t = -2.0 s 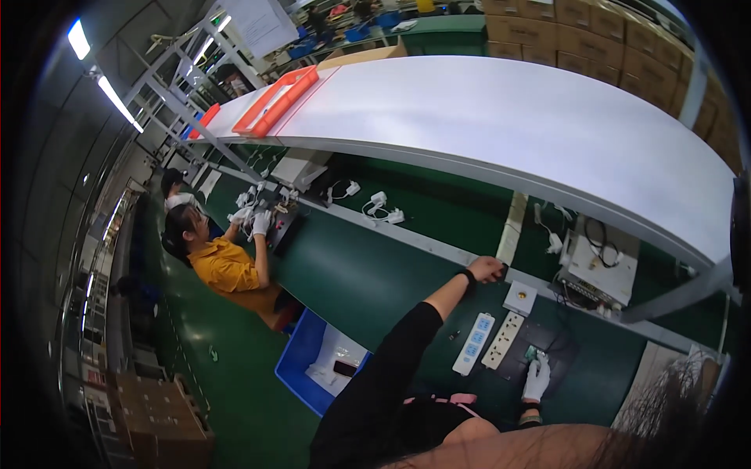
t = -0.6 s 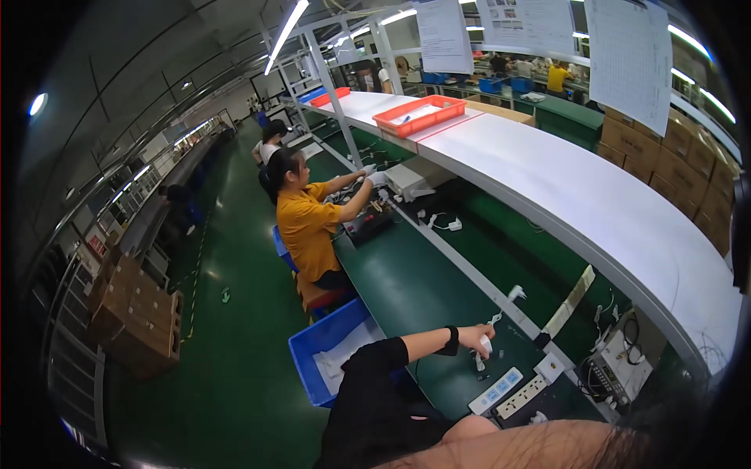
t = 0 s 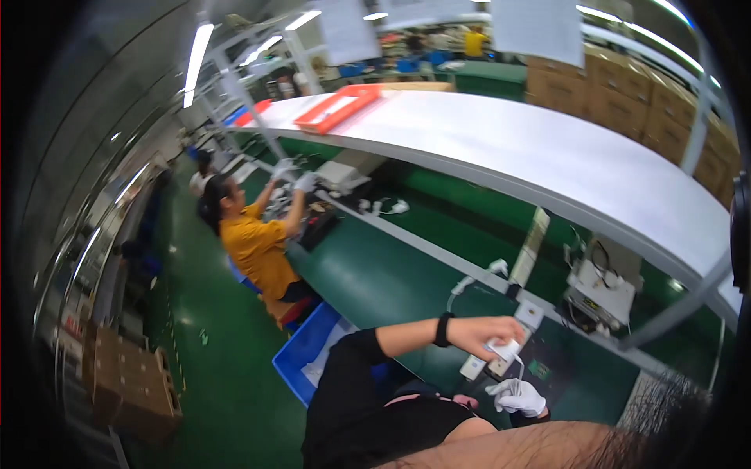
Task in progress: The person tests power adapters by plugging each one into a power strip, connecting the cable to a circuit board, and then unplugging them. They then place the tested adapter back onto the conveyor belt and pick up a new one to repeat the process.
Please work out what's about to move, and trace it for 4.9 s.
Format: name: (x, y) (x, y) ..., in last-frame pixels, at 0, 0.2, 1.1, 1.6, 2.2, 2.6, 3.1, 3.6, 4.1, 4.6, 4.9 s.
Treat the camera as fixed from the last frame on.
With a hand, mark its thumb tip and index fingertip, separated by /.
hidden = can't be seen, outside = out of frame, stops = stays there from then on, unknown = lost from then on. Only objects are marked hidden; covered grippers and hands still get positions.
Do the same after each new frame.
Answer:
white power adapter with cable: (505, 348) (498, 349) (527, 329) (524, 330) (524, 329) (524, 329) (524, 329) (524, 329) (524, 329) (522, 330) (527, 317)
white power adapter with cable: (499, 267) (499, 267) (499, 267) (499, 267) (494, 269) (480, 288) (489, 341) (509, 345) (504, 357) stops
left hand: (491, 362)/(493, 347) (484, 359)/(502, 349) (511, 341)/(522, 329) (512, 341)/(522, 329) (489, 274)/(487, 265) (473, 284)/(475, 284) (483, 352)/(503, 335) (503, 335)/(501, 339) (504, 351)/(501, 351) (509, 340)/(520, 326) (514, 327)/(522, 312)
right hand: (502, 399)/(494, 387) (516, 414)/(511, 407) (550, 366)/(551, 361) (537, 367)/(542, 361) (536, 372)/(541, 368) (541, 373)/(550, 365) (486, 409)/(490, 383) (517, 434)/(518, 431) (545, 376)/(549, 368) (538, 369)/(542, 363) (542, 366)/(549, 355)

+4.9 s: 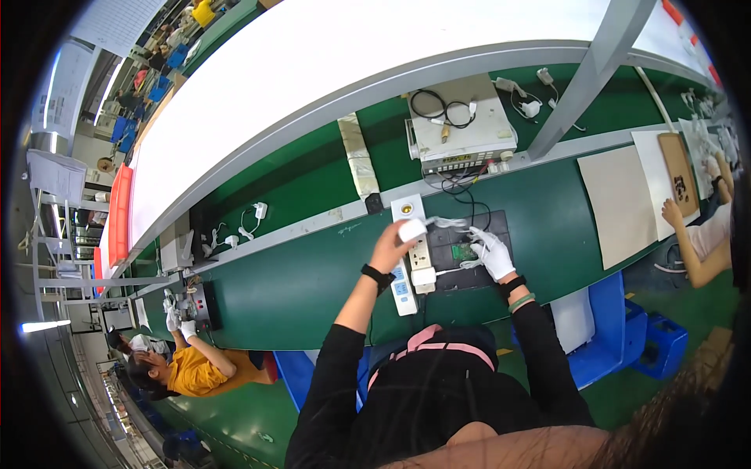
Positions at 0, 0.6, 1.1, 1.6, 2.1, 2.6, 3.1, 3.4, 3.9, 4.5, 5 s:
white power adapter with cable: (411, 230) (376, 161) (407, 152) (407, 152) (407, 152) hidden hidden hidden hidden hidden hidden
white power adapter with cable: (424, 277) (424, 277) (427, 273) (426, 270) (416, 252) (393, 144) hidden hidden hidden hidden hidden
white power adapter with cable: (261, 211) (261, 211) (261, 211) (261, 211) (261, 211) (261, 211) (261, 211) (270, 217) (287, 228) (337, 438) (388, 260)
left hand: (412, 240)/(407, 219) (382, 191)/(369, 175) (437, 279)/(433, 263) (437, 275)/(432, 260) (420, 249)/(418, 246) (384, 196)/(382, 190) (319, 205)/(314, 201) (305, 193)/(293, 188) (313, 226)/(306, 210) (358, 320)/(347, 290) (403, 241)/(397, 225)
right hand: (474, 247)/(472, 233) (466, 246)/(462, 237) (470, 248)/(467, 234) (468, 246)/(467, 232) (468, 246)/(468, 229) (494, 246)/(491, 236) (502, 244)/(500, 239) (508, 242)/(506, 240) (499, 236)/(497, 234) (455, 304)/(444, 275) (515, 262)/(503, 263)

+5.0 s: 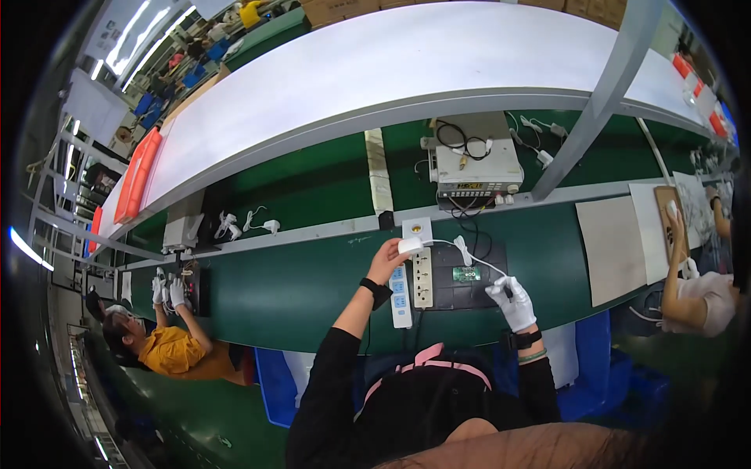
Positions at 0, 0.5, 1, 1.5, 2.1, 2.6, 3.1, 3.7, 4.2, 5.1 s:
white power adapter with cable: (411, 245) (423, 249) (421, 254) (422, 256) (428, 255) (428, 255) (428, 254) (412, 224) (408, 168) (408, 168)
white power adapter with cable: (271, 225) (271, 225) (271, 225) (271, 225) (271, 225) (271, 225) (271, 225) (271, 225) (271, 225) (342, 218)
left hand: (409, 256)/(405, 242) (421, 266)/(419, 249) (419, 267)/(414, 253) (417, 268)/(414, 250) (418, 256)/(418, 247) (416, 259)/(418, 245) (416, 260)/(418, 244) (416, 237)/(409, 226) (396, 198)/(390, 192) (345, 221)/(340, 216)
right hand: (510, 281)/(499, 283) (488, 263)/(487, 254) (475, 269)/(472, 263) (468, 273)/(469, 264) (467, 273)/(468, 261) (467, 271)/(469, 262) (466, 272)/(468, 261) (467, 271)/(464, 264) (489, 277)/(482, 274) (488, 276)/(482, 273)

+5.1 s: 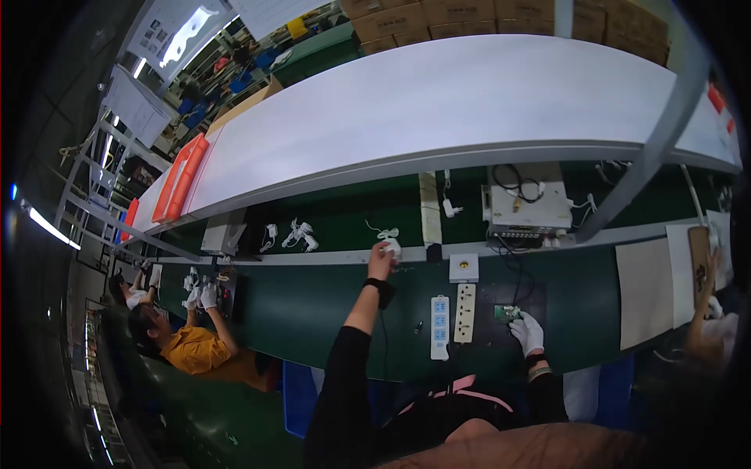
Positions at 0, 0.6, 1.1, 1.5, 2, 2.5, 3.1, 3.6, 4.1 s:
white power adapter with cable: (392, 247) (460, 331) (475, 288) (477, 292) (468, 294) stops
white power adapter with cable: (311, 243) (311, 243) (311, 243) (311, 243) (311, 243) (316, 236) (325, 237) (436, 361) (469, 320)
left hand: (394, 250)/(388, 244) (435, 292)/(436, 296) (459, 277)/(466, 281) (473, 285)/(474, 288) (470, 285)/(472, 285) (342, 246)/(338, 235) (338, 241)/(333, 238) (422, 331)/(423, 325) (453, 300)/(461, 300)
right hand: (526, 316)/(520, 312) (470, 363)/(466, 340) (553, 314)/(538, 312) (517, 311)/(516, 303) (513, 315)/(511, 303) (509, 330)/(519, 312) (514, 329)/(526, 313) (468, 344)/(486, 309) (510, 372)/(502, 366)

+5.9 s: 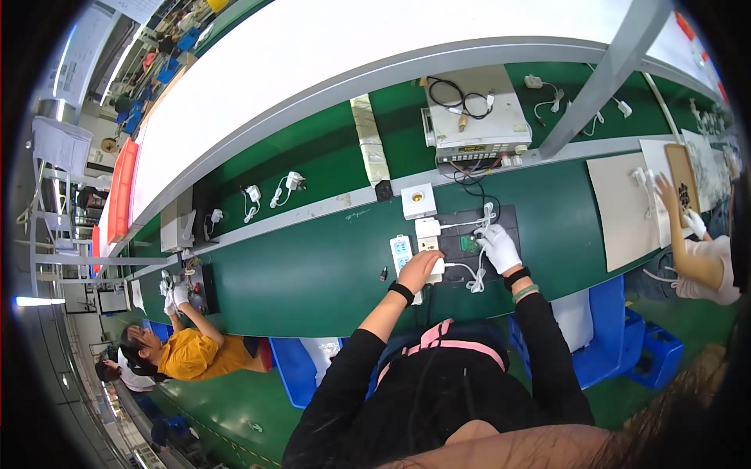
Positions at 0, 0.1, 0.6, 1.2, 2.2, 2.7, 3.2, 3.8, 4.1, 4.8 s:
white power adapter with cable: (427, 226) (427, 226) (412, 200) (415, 145) stops
white power adapter with cable: (293, 179) (293, 179) (293, 179) (293, 179) (311, 196) (317, 201) (353, 296) (415, 221) (422, 218) (427, 229)
left hand: (435, 257)/(439, 256) (436, 257)/(435, 251) (413, 215)/(404, 193) (387, 183)/(378, 169) (325, 170)/(316, 167) (323, 209)/(319, 198) (333, 278)/(336, 276) (400, 208)/(411, 214) (414, 212)/(417, 211) (428, 250)/(427, 237)
right hand: (481, 240)/(477, 230) (481, 234)/(478, 222) (485, 237)/(481, 225) (477, 240)/(474, 231) (489, 263)/(498, 244) (490, 261)/(498, 244) (420, 273)/(437, 220) (535, 239)/(520, 231) (513, 228)/(504, 220) (479, 244)/(474, 233)

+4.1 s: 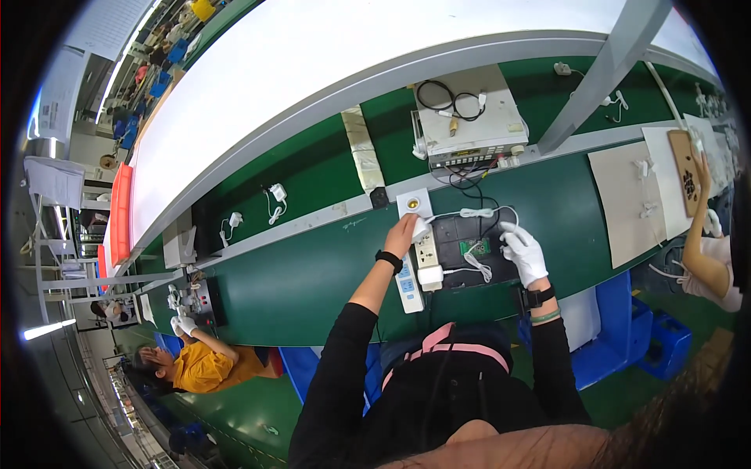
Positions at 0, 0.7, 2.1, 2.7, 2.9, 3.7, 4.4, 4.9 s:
white power adapter with cable: (277, 191) (277, 191) (277, 191) (293, 185) (297, 184) (372, 313) (437, 272) (439, 270)
left hand: (412, 218)/(415, 216) (427, 258)/(426, 244) (344, 264)/(347, 259) (312, 181)/(314, 172) (308, 191)/(307, 186) (381, 303)/(384, 280) (444, 276)/(437, 257) (448, 276)/(441, 257)
right hand: (513, 234)/(504, 225) (480, 248)/(474, 237) (478, 247)/(472, 235) (485, 268)/(490, 247) (484, 267)/(490, 247) (426, 311)/(427, 281) (508, 296)/(506, 295) (483, 242)/(477, 234)

